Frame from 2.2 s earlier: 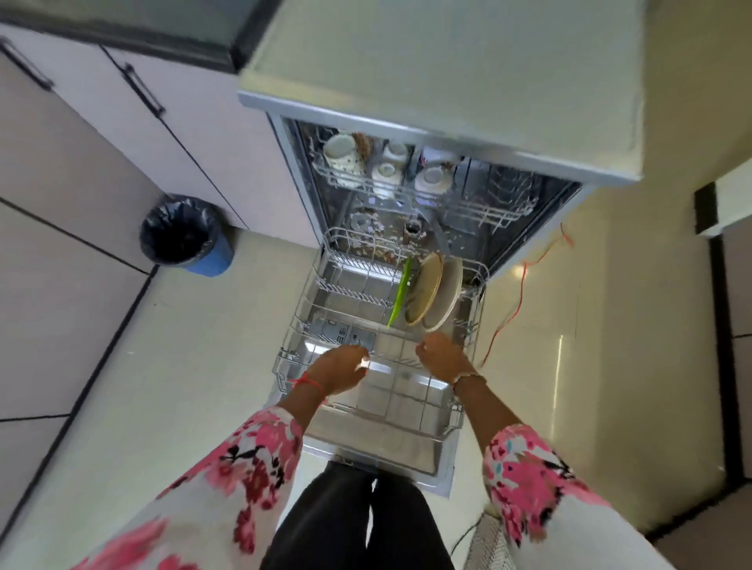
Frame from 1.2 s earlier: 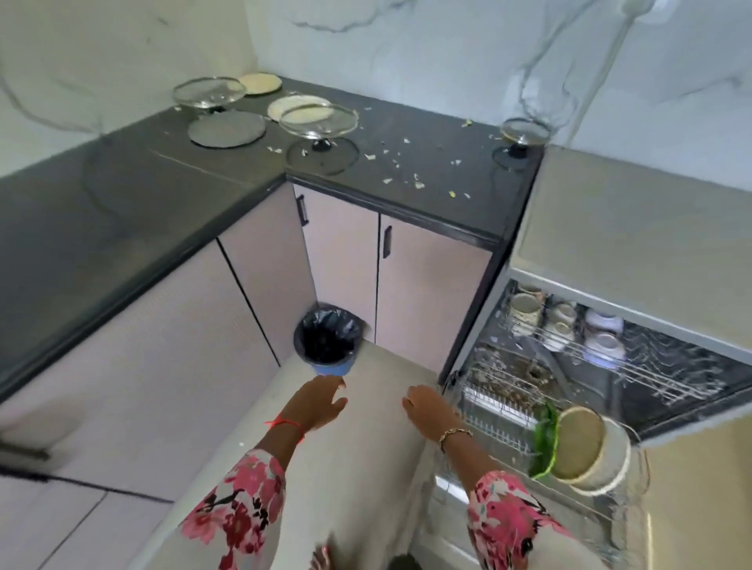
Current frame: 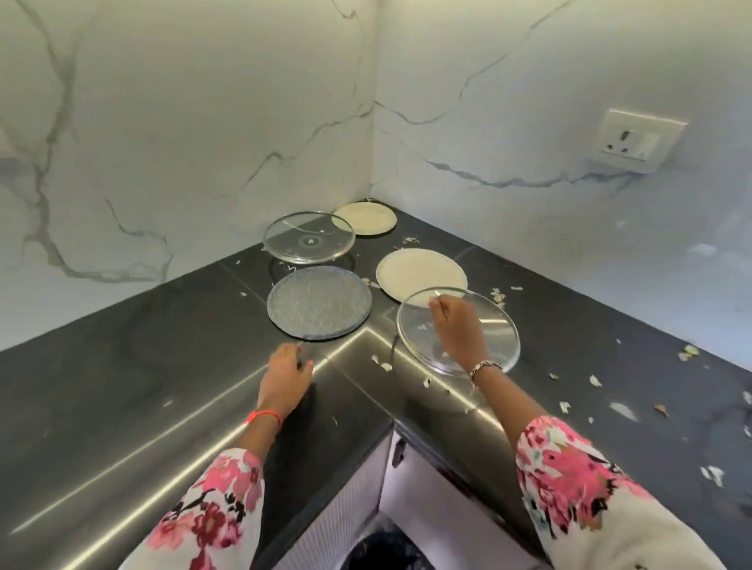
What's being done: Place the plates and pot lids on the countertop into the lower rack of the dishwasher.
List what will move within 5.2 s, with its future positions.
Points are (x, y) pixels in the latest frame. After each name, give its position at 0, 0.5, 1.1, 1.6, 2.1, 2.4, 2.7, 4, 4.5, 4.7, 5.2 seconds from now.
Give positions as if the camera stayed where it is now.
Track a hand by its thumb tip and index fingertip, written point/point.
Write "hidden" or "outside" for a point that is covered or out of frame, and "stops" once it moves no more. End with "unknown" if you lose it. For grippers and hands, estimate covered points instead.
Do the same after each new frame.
grey speckled plate: (320, 302) (320, 302) (319, 303) (316, 306) (321, 338) (325, 399) (340, 531) hidden hidden outside outside
large off-white plate: (421, 275) (421, 275) (425, 273) (459, 247) (491, 298) (519, 359) (596, 567) hidden hidden hidden hidden
left hand: (310, 364)/(302, 354) (279, 304)/(264, 303) (269, 301)/(266, 309) (271, 303)/(270, 307) (284, 355)/(278, 360) (279, 420)/(276, 430) (271, 551)/(275, 562) unknown
right hand: (435, 299)/(435, 320) (445, 279)/(459, 276) (466, 284)/(464, 282) (487, 253)/(496, 248) (513, 318)/(518, 302) (554, 375)/(558, 366) outside/(639, 555) unknown

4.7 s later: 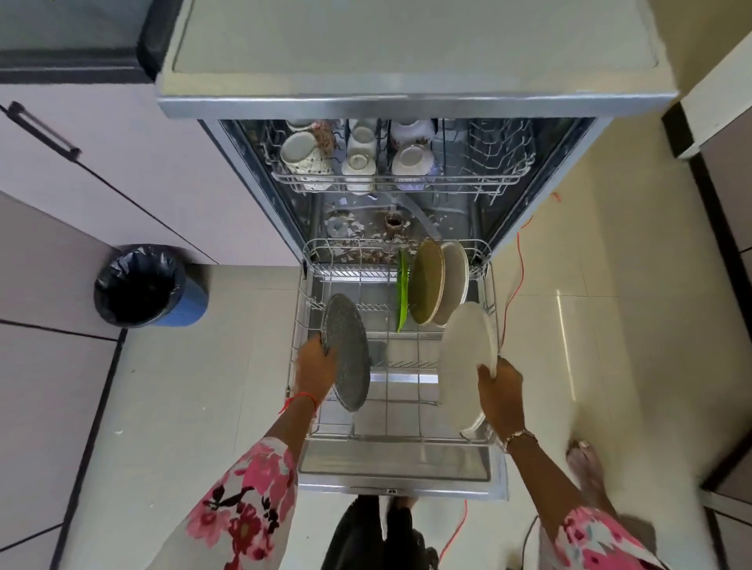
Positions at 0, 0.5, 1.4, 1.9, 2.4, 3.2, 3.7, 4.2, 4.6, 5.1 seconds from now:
grey speckled plate: (347, 351) (357, 286) (369, 279) stops
large off-white plate: (468, 367) (464, 351) (460, 351) (458, 353) (465, 362) (496, 299) (480, 283) stops
left hand: (334, 345)/(336, 347) (343, 281)/(345, 280) (355, 272)/(357, 270) (363, 278)/(362, 275) (363, 342)/(360, 340) (410, 438)/(422, 427) (411, 441)/(424, 431) (412, 441)/(424, 429) (414, 438)/(424, 428) (414, 416)/(417, 398)
right hand: (483, 366)/(484, 368) (474, 343)/(476, 349) (469, 343)/(471, 348) (466, 347)/(467, 351) (478, 358)/(479, 356) (515, 294)/(511, 301) (496, 275)/(490, 279) (490, 274)/(489, 276) (491, 299)/(500, 273) (488, 362)/(482, 344)

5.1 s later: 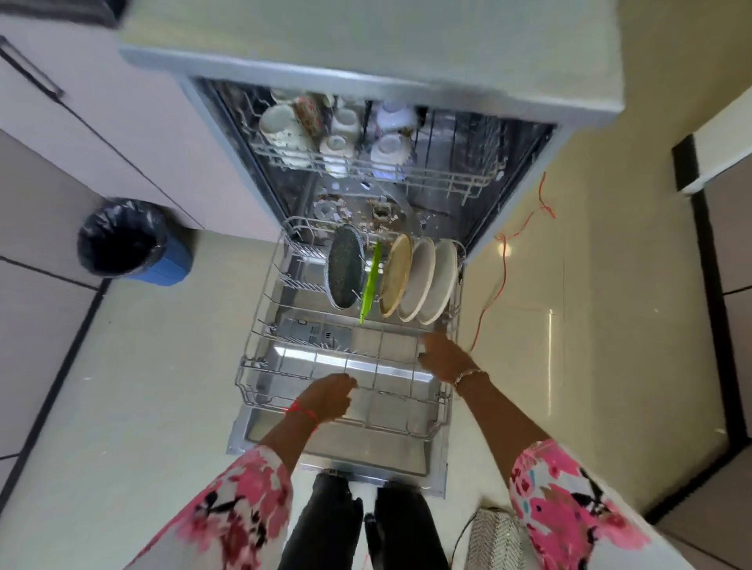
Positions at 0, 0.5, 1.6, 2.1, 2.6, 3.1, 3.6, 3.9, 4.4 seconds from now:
left hand: (347, 396)/(355, 380) (170, 380)/(186, 362) outside outside outside outside outside outside outside
right hand: (424, 355)/(425, 338) (224, 360)/(232, 372) outside outside outside outside outside outside outside

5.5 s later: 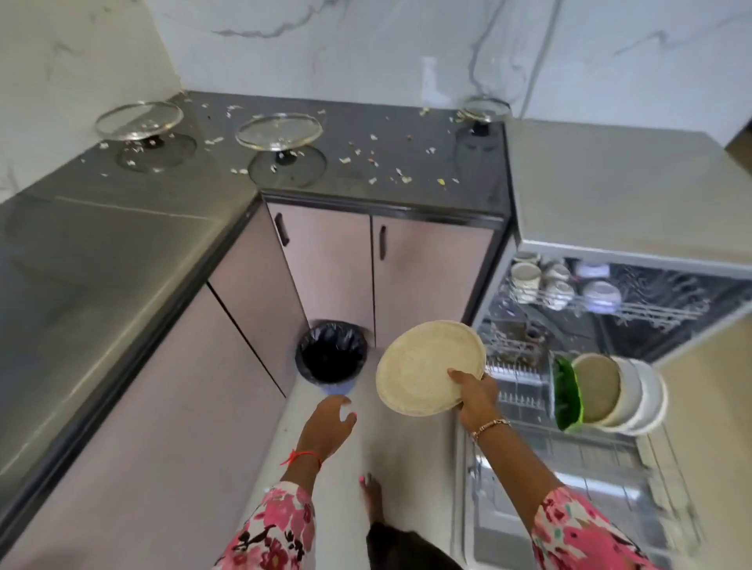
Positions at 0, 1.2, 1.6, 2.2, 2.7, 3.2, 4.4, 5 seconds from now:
small cream plate: (430, 368) (583, 421) (550, 382) (543, 358) (535, 362) (530, 363) (534, 378) (534, 378)
left hand: (353, 412)/(348, 398) (556, 421)/(543, 414) (537, 368)/(528, 363) (477, 398)/(467, 388) (475, 401)/(476, 399) (475, 401)/(477, 401) (577, 421)/(570, 418) (398, 383)/(385, 379)
right hand: (446, 373)/(458, 369) (619, 423)/(633, 412) (547, 421)/(549, 386) (543, 361)/(546, 363) (535, 361)/(540, 363) (526, 366)/(533, 369) (642, 420)/(666, 437) (440, 361)/(446, 369)

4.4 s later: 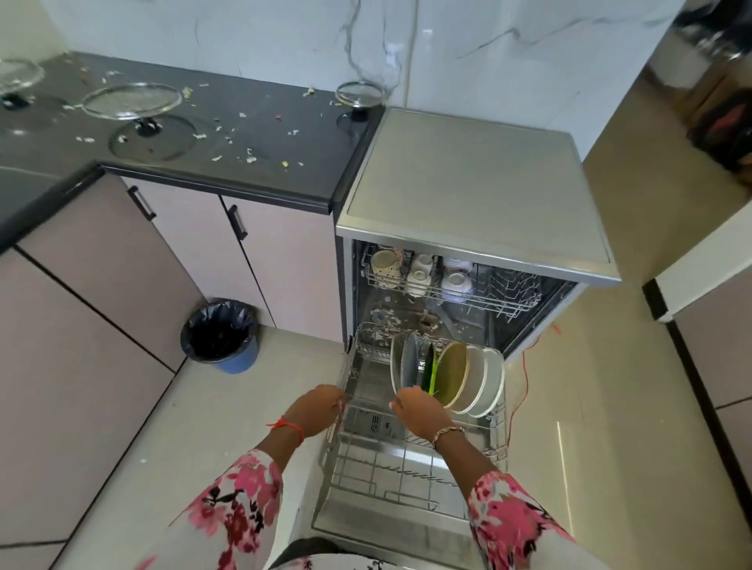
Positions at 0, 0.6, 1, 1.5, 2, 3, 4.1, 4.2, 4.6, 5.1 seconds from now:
large glass pot lid: (132, 101) (132, 101) (132, 101) (132, 101) (138, 106) (167, 215) (467, 487) (484, 489) (486, 478) (479, 482)
left hand: (336, 399)/(341, 397) (167, 357)/(172, 354) (59, 236)/(66, 248) (79, 153)/(82, 151) (88, 143)/(85, 138) (105, 272)/(102, 260) (393, 492)/(380, 469) (403, 504)/(396, 476) (411, 501)/(419, 485) (405, 497)/(417, 491)
right hand: (392, 400)/(403, 415) (227, 338)/(238, 347) (140, 222)/(144, 236) (145, 106)/(155, 120) (150, 113)/(156, 115) (174, 226)/(170, 217) (493, 497)/(492, 481) (511, 493)/(507, 480) (506, 465)/(503, 469) (497, 461)/(497, 465)

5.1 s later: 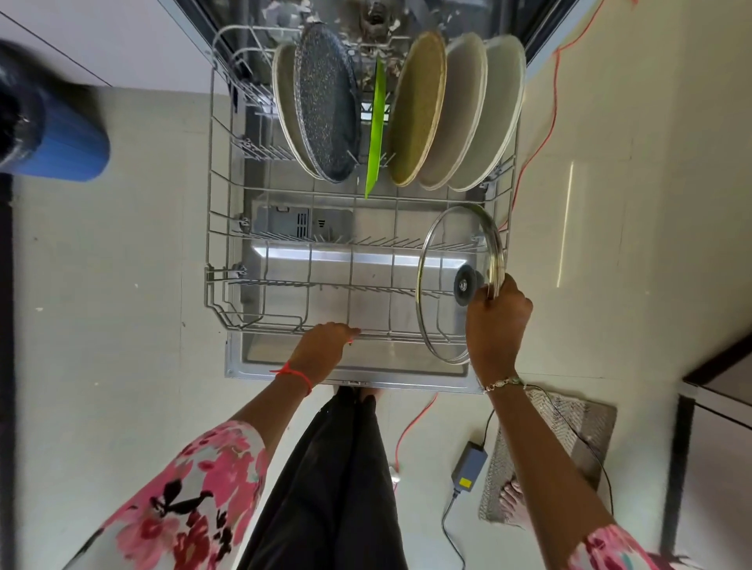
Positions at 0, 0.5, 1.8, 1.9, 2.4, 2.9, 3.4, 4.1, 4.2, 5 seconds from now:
large glass pot lid: (461, 282) (452, 278) (426, 264) (426, 264) (426, 264) hidden hidden hidden hidden hidden
left hand: (338, 335)/(360, 322) (338, 339)/(358, 326) (335, 344)/(336, 311) (309, 347)/(310, 308) outside unknown
right hand: (486, 279)/(487, 282) (472, 266)/(483, 263) (398, 293)/(437, 257) (384, 303)/(419, 258) outside/(14, 317) unknown

